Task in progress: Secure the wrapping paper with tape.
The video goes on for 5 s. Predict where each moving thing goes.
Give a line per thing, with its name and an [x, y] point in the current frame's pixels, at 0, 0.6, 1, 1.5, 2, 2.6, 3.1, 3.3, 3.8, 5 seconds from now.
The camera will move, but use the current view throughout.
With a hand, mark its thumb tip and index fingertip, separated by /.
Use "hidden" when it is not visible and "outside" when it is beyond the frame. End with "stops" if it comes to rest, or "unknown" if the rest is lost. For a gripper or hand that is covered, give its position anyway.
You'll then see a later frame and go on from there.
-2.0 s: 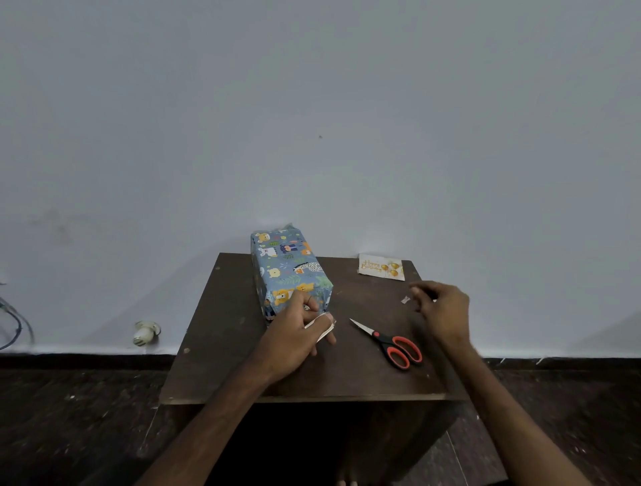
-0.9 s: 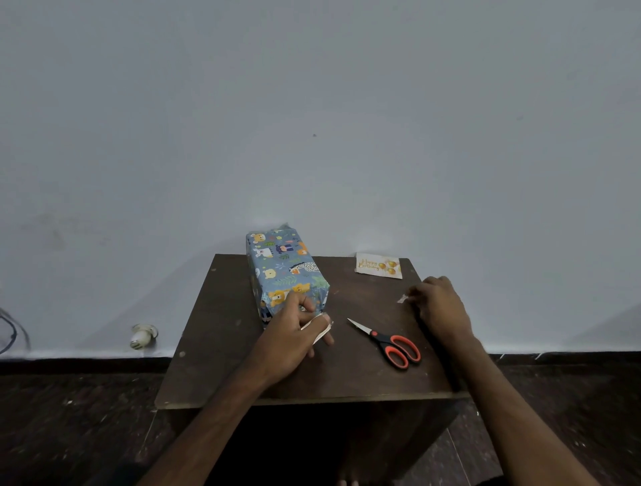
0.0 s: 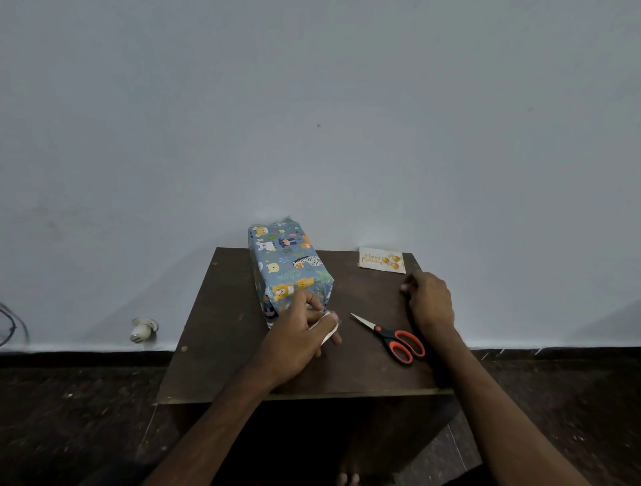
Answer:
crumpled scrap of tape: [415, 285] [426, 277] [413, 286] [395, 289] [395, 289] [395, 288] [389, 285] stops
left hand: [333, 312]/[322, 310] [333, 310]/[322, 308] [336, 314]/[324, 311] [335, 308]/[324, 306] [335, 306]/[324, 303] [339, 306]/[328, 302] [340, 308]/[328, 306] [338, 306]/[327, 303] [339, 304]/[326, 302] [337, 311]/[337, 314]
right hand: [415, 287]/[410, 289] [407, 288]/[416, 280] [420, 283]/[412, 285] [405, 290]/[394, 287] [411, 293]/[419, 301] [401, 279]/[400, 279] [411, 283]/[401, 280] [414, 283]/[411, 278] [342, 302]/[339, 308] [349, 308]/[343, 314]

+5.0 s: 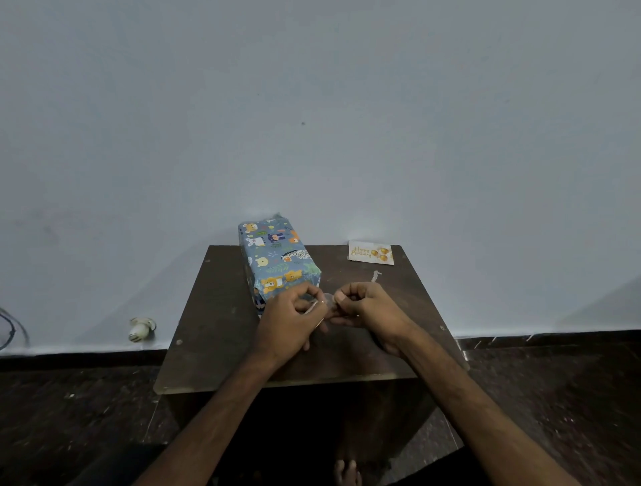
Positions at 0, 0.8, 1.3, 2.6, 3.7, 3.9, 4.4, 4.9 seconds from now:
roll of clear tape: [314, 314] [310, 311] [305, 309] [304, 311] [308, 315] [305, 316] [298, 324] [296, 320]
red and black scissors: hidden [375, 325] [375, 325] [335, 315] [364, 308] [386, 318] stops
short strip of clear tape: [330, 300] [317, 294] [318, 292] [322, 292] hidden hidden hidden hidden
left hand: [324, 301]/[324, 304] [316, 290]/[318, 296] [312, 290]/[314, 294] [313, 294]/[315, 275] [313, 294]/[309, 285] [314, 293]/[307, 285] [311, 295]/[307, 283] [288, 285]/[282, 273]
right hand: [336, 298]/[330, 303] [380, 327]/[389, 320] [389, 353]/[378, 338] [340, 332]/[339, 330] [354, 293]/[364, 298] [314, 298]/[316, 298] [323, 294]/[320, 298] [315, 286]/[309, 284]

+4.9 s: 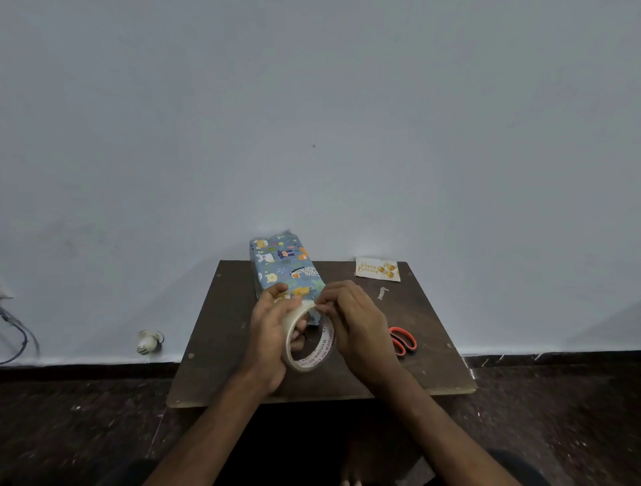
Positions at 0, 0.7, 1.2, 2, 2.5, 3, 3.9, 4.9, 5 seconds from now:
box wrapped in blue cartoon paper: [285, 273] [285, 273] [288, 282] [279, 262] [262, 289] [279, 271] [275, 266] [283, 261] [286, 264]
roll of clear tape: [309, 337] [414, 306] stops
short strip of clear tape: hidden [363, 314] [366, 315] [335, 256] [321, 244] [329, 235] [298, 261] [312, 258] hidden
left hand: [298, 301]/[293, 290] [273, 295]/[261, 261] [283, 338]/[285, 272] [272, 272]/[250, 229] [257, 272]/[256, 244] [309, 332]/[277, 267] [302, 316]/[281, 264] [295, 312]/[280, 267] [300, 314]/[293, 274]
right hand: [325, 303]/[319, 301] [423, 325]/[408, 309] [364, 309]/[373, 321] [337, 255]/[332, 259] [326, 243]/[325, 244] [337, 224]/[329, 224] [307, 263]/[295, 270] [335, 251]/[344, 226] [330, 253]/[320, 245]

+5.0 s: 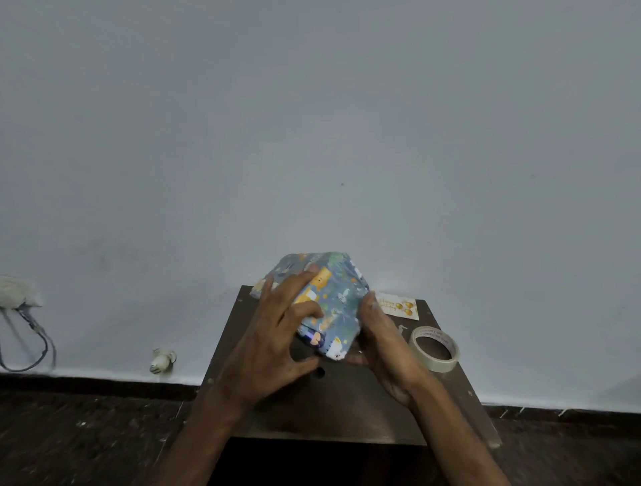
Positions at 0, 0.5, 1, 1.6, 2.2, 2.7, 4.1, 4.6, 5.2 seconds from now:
box wrapped in blue cartoon paper: [319, 299] [312, 302] [302, 312] [327, 315] [323, 332] [323, 333] [320, 334] [322, 334] [302, 323]
left hand: [325, 348]/[322, 308] [281, 289]/[304, 299] [275, 292]/[310, 302] [334, 352]/[288, 270] [314, 309]/[314, 297] [322, 305]/[326, 283] [314, 299]/[321, 276] [317, 308]/[321, 301] [288, 290]/[293, 288]
right hand: [359, 291]/[346, 280] [346, 334]/[358, 305] [349, 329]/[348, 299] [373, 301]/[367, 275] [362, 305]/[339, 299] [344, 303]/[342, 296] [339, 303]/[344, 304] [331, 302]/[353, 296] [332, 272]/[339, 287]

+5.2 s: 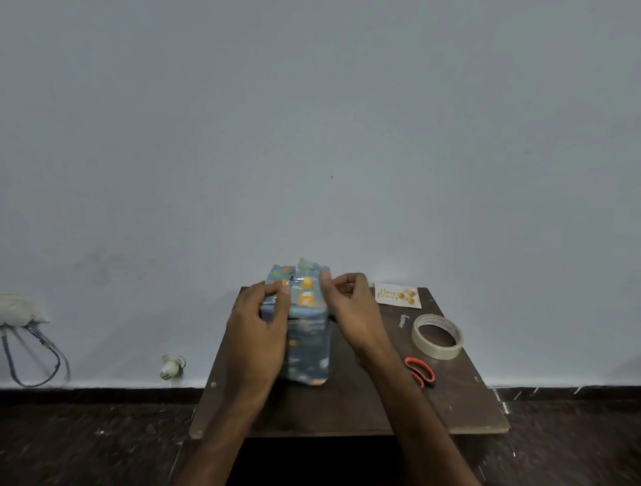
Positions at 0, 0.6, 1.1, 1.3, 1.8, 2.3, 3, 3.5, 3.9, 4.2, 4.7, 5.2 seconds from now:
roll of clear tape: [438, 336] [438, 336] [404, 309] [377, 301] [387, 299] [404, 318] [404, 344] [401, 360] [400, 371] [401, 376] [395, 371] [382, 370]
left hand: [279, 289]/[285, 286] [310, 297]/[295, 283] [319, 307]/[296, 284] [317, 302]/[292, 280] [387, 293]/[375, 287] [411, 334]/[409, 331] [417, 354]/[409, 349] [409, 359]/[394, 354] [414, 363]/[398, 355] [416, 363]/[407, 352] [406, 375]/[392, 357] [396, 372]/[382, 361]
right hand: [322, 267]/[333, 282] [358, 273]/[351, 264] [405, 334]/[400, 331] [379, 331]/[377, 319] [382, 329]/[378, 313] [437, 318]/[435, 299] [427, 332]/[429, 340] [413, 350]/[404, 338] [409, 355]/[410, 359] [410, 352]/[411, 359] [405, 350]/[401, 351] [391, 351]/[406, 366]

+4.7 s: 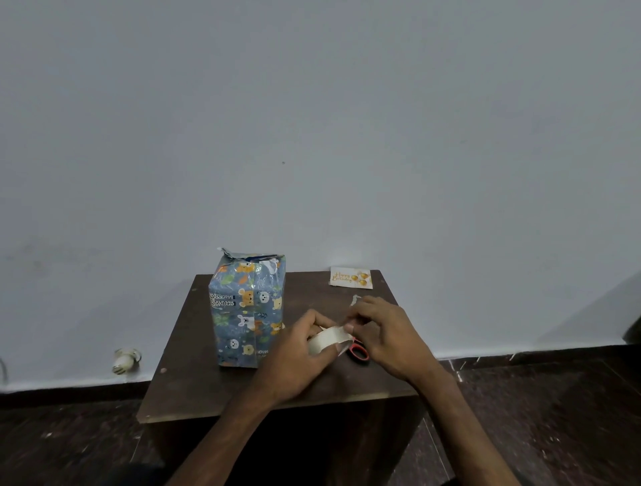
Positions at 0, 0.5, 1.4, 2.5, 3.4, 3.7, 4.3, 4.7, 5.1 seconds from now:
roll of clear tape: [330, 341] [321, 340] [322, 345] [329, 347] [326, 350] [326, 350] [323, 350] [313, 344] [309, 342]
red and black scissors: [358, 350] [358, 350] [358, 350] [358, 350] [358, 350] [358, 350] [350, 343] [372, 340] [372, 363]
left hand: [346, 346]/[336, 331] [338, 344]/[326, 335] [337, 350]/[324, 338] [346, 358]/[343, 337] [337, 354]/[345, 353] [338, 340]/[341, 352] [336, 344]/[336, 348] [327, 333]/[327, 334] [324, 331]/[327, 330]
right hand: [348, 324]/[344, 325] [334, 326]/[348, 339] [333, 330]/[339, 333] [340, 311]/[353, 342] [345, 307]/[360, 337] [370, 296]/[361, 328] [354, 345]/[358, 333] [385, 370]/[375, 359] [374, 386]/[375, 379]

